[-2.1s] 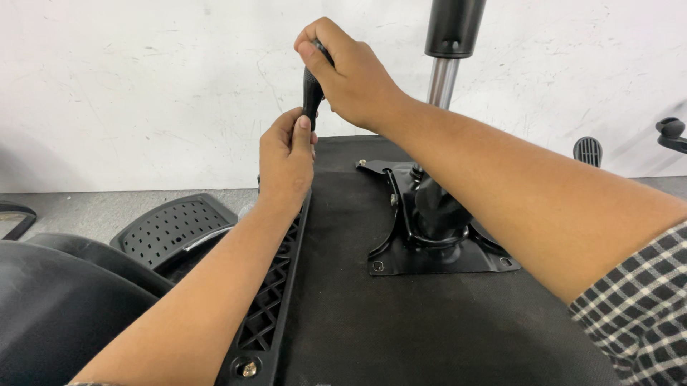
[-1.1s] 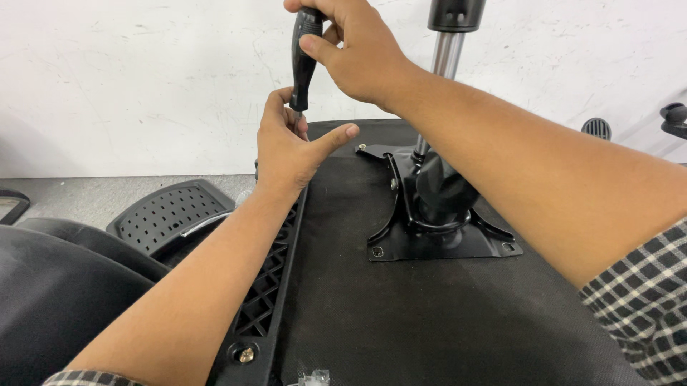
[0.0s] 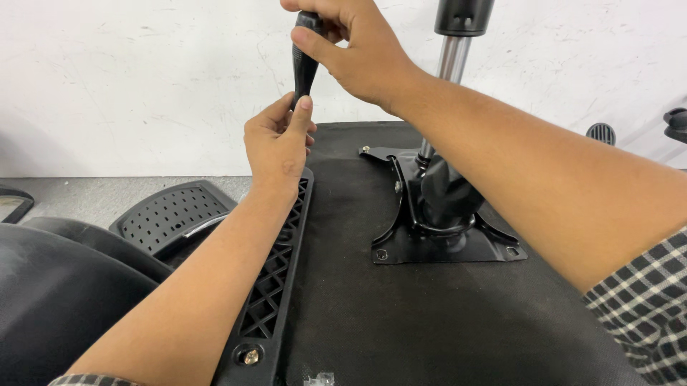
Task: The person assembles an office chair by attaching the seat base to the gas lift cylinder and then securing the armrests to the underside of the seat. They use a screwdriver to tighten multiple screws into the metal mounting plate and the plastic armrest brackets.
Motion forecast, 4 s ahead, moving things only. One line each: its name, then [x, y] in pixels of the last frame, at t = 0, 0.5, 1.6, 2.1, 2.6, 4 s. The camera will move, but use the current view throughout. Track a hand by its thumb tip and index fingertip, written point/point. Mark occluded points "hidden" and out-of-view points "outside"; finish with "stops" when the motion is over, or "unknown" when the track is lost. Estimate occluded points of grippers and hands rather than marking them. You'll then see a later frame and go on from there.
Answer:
left hand: [310, 98]/[304, 95] [303, 99]/[306, 95] [330, 100]/[310, 99] [320, 99]/[306, 98] [298, 98]/[305, 93] [307, 99]/[301, 87]
right hand: [293, 38]/[282, 7] [306, 33]/[301, 14] [296, 30]/[283, 9] [299, 26]/[309, 21] [302, 18]/[288, 18] [292, 26]/[307, 23]

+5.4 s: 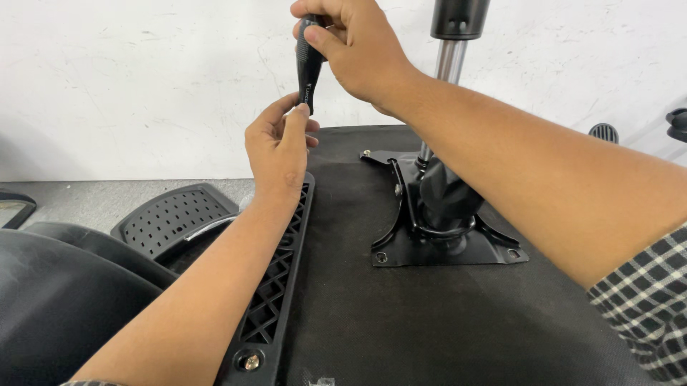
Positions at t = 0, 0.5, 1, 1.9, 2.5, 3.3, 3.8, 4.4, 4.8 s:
black-handled screwdriver: [307, 84] [301, 83] [299, 83] [301, 83] [304, 84] [318, 90] [326, 97] [319, 88] [307, 84]
left hand: [306, 106]/[303, 95] [314, 109]/[301, 105] [303, 101]/[300, 98] [294, 102]/[300, 100] [319, 190]/[285, 204] [317, 189]/[311, 203] [317, 189]/[312, 200] stops
right hand: [310, 29]/[299, 12] [296, 40]/[308, 36] [287, 48]/[300, 34] [283, 38]/[287, 22] [304, 42]/[287, 16] [302, 44]/[312, 20] [302, 50]/[299, 29] [304, 33]/outside [308, 35]/[312, 25]

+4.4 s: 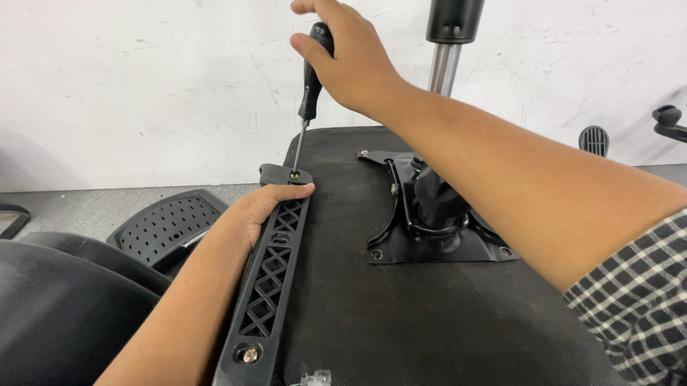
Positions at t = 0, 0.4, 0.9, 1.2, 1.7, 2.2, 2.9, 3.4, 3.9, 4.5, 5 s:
right hand: [294, 39]/[296, 7] [298, 41]/[303, 32] [303, 31]/[312, 40] [299, 41]/[311, 47] [310, 33]/[322, 59] [305, 39]/[315, 37] [300, 32]/[308, 45] [308, 34]/[320, 51] [303, 38]/[324, 78] [296, 56]/[301, 56] [284, 51]/[304, 56]

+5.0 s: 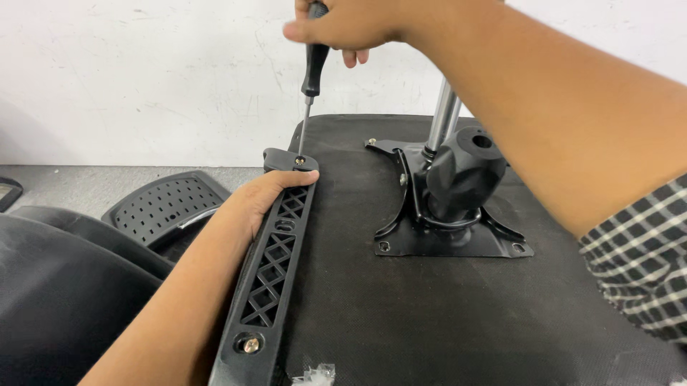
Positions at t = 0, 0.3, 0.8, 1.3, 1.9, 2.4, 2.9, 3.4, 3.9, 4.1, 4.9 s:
left hand: [314, 178]/[311, 186] [315, 178]/[312, 188] [308, 172]/[266, 189] [305, 85]/[317, 94] [330, 87]/[318, 87] [324, 78]/[315, 77] [315, 81]/[321, 79] [329, 98]/[318, 120] [333, 118]/[312, 135] [331, 122]/[308, 136] [342, 134]/[309, 138]
right hand: [298, 27]/[318, 35] [287, 1]/[314, 40] [297, 8]/[301, 46] outside/[316, 27] outside/[318, 12] outside/[294, 16] outside/[309, 18] outside/[318, 29] outside/[317, 27] outside/[317, 27] outside/[310, 7]

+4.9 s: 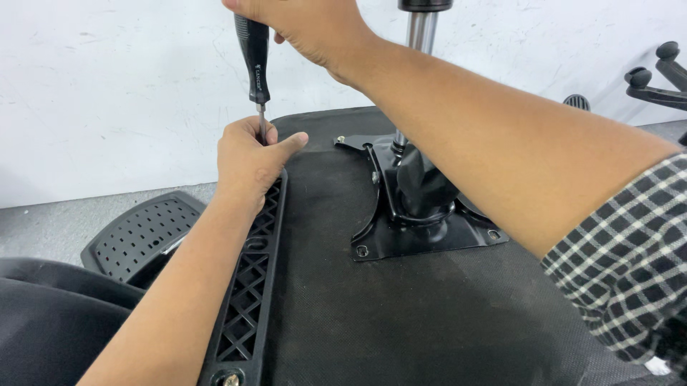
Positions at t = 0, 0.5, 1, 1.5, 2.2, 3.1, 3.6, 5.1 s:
right hand: [232, 7]/[248, 17] outside/[253, 18] [232, 11]/[260, 18] [232, 9]/[250, 21] [242, 5]/[254, 30] [231, 15]/[247, 32] [238, 10]/[249, 41] [240, 18]/[255, 39]

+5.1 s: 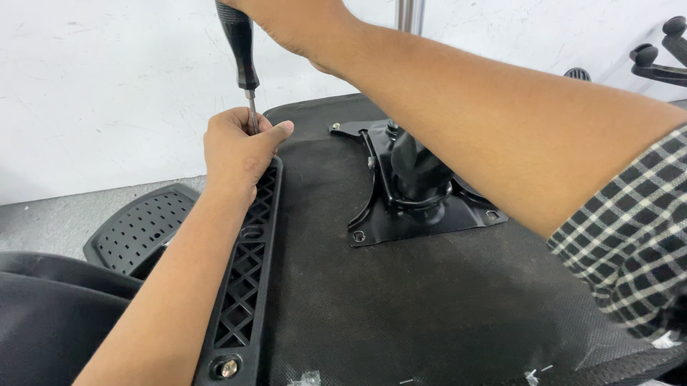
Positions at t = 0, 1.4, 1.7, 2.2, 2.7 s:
right hand: [223, 1]/[241, 24] outside/[240, 21] outside/[234, 22] outside/[232, 10] outside/[243, 20]

